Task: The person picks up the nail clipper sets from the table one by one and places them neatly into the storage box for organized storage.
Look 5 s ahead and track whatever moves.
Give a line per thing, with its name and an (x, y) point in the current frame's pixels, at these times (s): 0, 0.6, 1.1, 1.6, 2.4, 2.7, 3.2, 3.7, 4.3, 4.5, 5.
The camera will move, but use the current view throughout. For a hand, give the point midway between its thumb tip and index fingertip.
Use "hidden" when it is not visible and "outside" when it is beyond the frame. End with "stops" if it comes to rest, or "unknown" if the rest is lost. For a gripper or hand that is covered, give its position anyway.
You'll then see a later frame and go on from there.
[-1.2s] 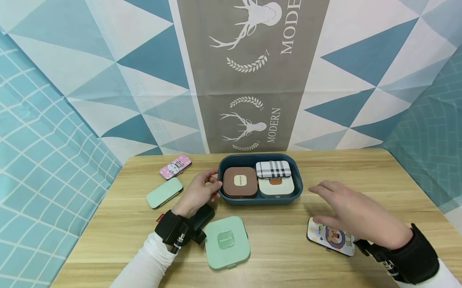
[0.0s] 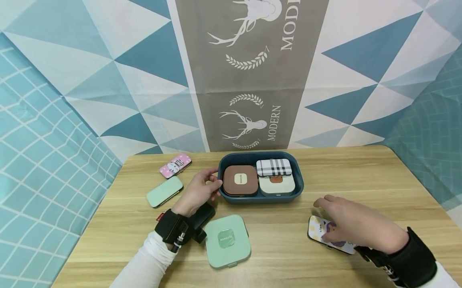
cartoon lion nail clipper case: (331, 235) (331, 235) (331, 235) (331, 235) (331, 235) (331, 234) (331, 232) (331, 230) (331, 225) (331, 221) (330, 215)
right hand: (315, 227) (315, 231) (314, 234) (313, 235) (314, 233) (313, 232) (314, 232) (316, 229) (316, 225) (318, 220) (317, 214)

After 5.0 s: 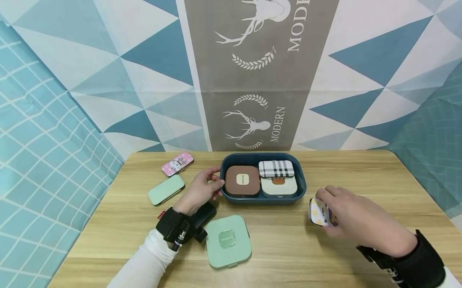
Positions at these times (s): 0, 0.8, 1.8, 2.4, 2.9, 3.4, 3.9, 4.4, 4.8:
cartoon lion nail clipper case: (334, 218) (329, 206) (319, 190) (309, 184) (300, 180) (295, 179) (289, 179) (286, 180) (285, 181)
right hand: (320, 217) (316, 204) (304, 188) (295, 184) (286, 180) (281, 179) (275, 179) (273, 181) (271, 185)

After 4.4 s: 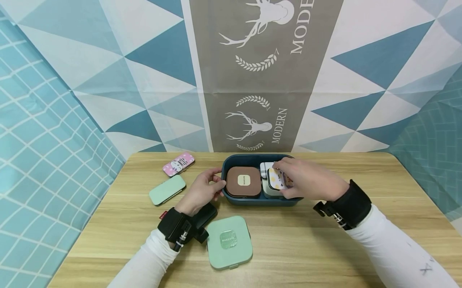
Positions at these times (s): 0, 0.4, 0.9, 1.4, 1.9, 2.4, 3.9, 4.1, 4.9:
right hand: (274, 182) (273, 185) (272, 187) stops

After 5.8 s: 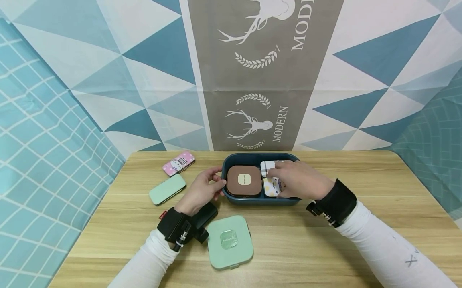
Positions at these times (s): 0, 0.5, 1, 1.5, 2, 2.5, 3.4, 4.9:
right hand: (271, 191) (271, 190) (271, 191) (273, 188) (280, 179) (293, 169) (303, 171) (302, 174)

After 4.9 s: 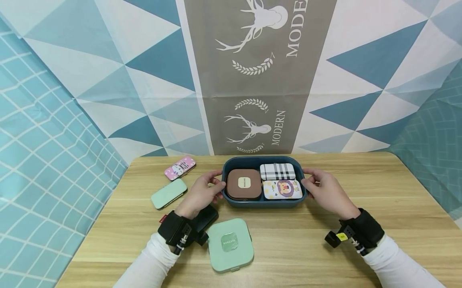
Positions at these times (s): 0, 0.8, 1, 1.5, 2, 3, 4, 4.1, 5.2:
left hand: (219, 178) (214, 173) (213, 173) (213, 174) (209, 180) (198, 198) (198, 213) stops

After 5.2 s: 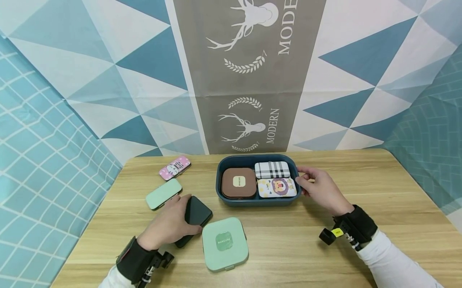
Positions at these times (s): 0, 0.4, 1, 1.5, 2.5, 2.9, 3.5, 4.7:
dark green nail clipper case: (189, 221) (188, 219) (184, 215) (185, 210) (195, 196) (197, 191) (204, 184) (222, 173)
left hand: (191, 214) (190, 212) (185, 206) (187, 198) (195, 179) (197, 175) (203, 168) (223, 162)

